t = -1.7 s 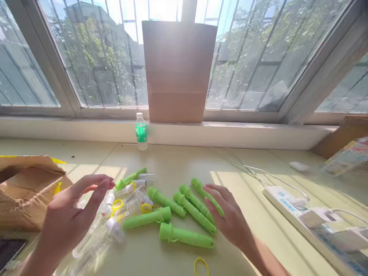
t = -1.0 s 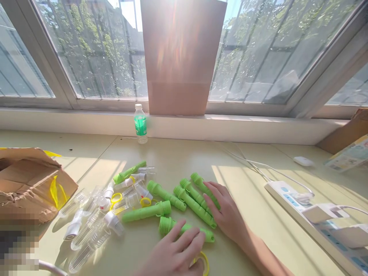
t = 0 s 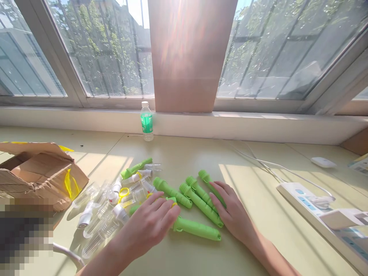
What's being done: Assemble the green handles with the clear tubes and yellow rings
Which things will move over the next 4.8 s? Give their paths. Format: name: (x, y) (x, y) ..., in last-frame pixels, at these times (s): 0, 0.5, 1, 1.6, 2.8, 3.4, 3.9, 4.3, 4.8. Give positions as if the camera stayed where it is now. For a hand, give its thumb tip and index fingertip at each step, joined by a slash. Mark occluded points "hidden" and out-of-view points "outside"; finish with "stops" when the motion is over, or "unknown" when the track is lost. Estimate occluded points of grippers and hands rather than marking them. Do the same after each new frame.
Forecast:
yellow ring: (173, 203) (172, 200) (177, 199) (180, 180) (175, 178) (174, 178) (177, 178) stops
green plastic handle: (212, 188) (212, 188) (212, 188) (206, 185) (201, 185) (193, 192) (194, 189) (195, 190) (195, 192)
left hand: (168, 211)/(179, 213) (169, 212)/(179, 209) (172, 212)/(182, 209) (178, 186)/(181, 179) (174, 177)/(174, 174) (175, 177)/(174, 176) (179, 180)/(178, 177) (178, 182)/(178, 180) (183, 184)/(177, 185)
right hand: (214, 195)/(208, 184) (212, 196)/(208, 184) (214, 192)/(210, 182) (207, 185)/(204, 184) (203, 188)/(203, 176) (196, 194)/(195, 187) (195, 190)/(193, 184) stops

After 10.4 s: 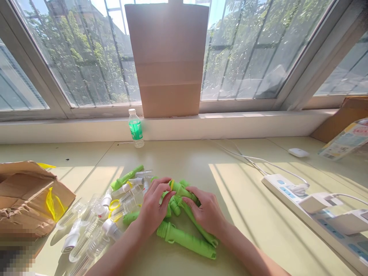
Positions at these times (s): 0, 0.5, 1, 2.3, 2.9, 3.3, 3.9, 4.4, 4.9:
left hand: (171, 192)/(172, 195) (174, 191)/(169, 189) (173, 190)/(169, 193) (176, 191)/(168, 190) stops
right hand: (185, 197)/(184, 192) (185, 196)/(183, 190) (184, 197)/(182, 195) (185, 200)/(183, 196) (186, 196)/(182, 196) (186, 201)/(184, 196) (186, 199)/(183, 194) (184, 201)/(184, 199) (184, 198)/(182, 198)

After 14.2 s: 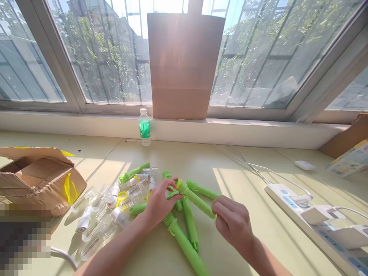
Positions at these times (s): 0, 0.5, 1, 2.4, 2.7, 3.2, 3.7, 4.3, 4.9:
left hand: (180, 196)/(175, 190) (181, 196)/(177, 191) (183, 195)/(176, 190) (185, 201)/(179, 193) stops
right hand: (217, 209)/(212, 221) (196, 207)/(192, 196) (197, 206)/(191, 198) (199, 204)/(189, 202) (196, 208)/(190, 203) (197, 208)/(190, 201) (199, 206)/(189, 202) (196, 207)/(193, 201) (196, 207)/(192, 204)

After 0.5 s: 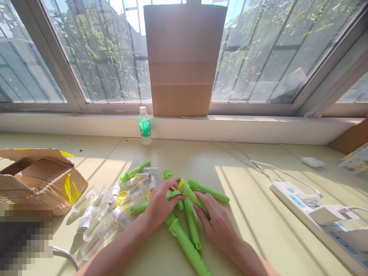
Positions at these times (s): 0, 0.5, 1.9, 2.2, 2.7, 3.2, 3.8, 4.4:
right hand: (197, 206)/(193, 194) (198, 205)/(192, 197) (200, 203)/(190, 201) (196, 208)/(190, 202) (198, 207)/(190, 200) (199, 205)/(190, 201) (197, 207)/(194, 200) (197, 206)/(192, 203)

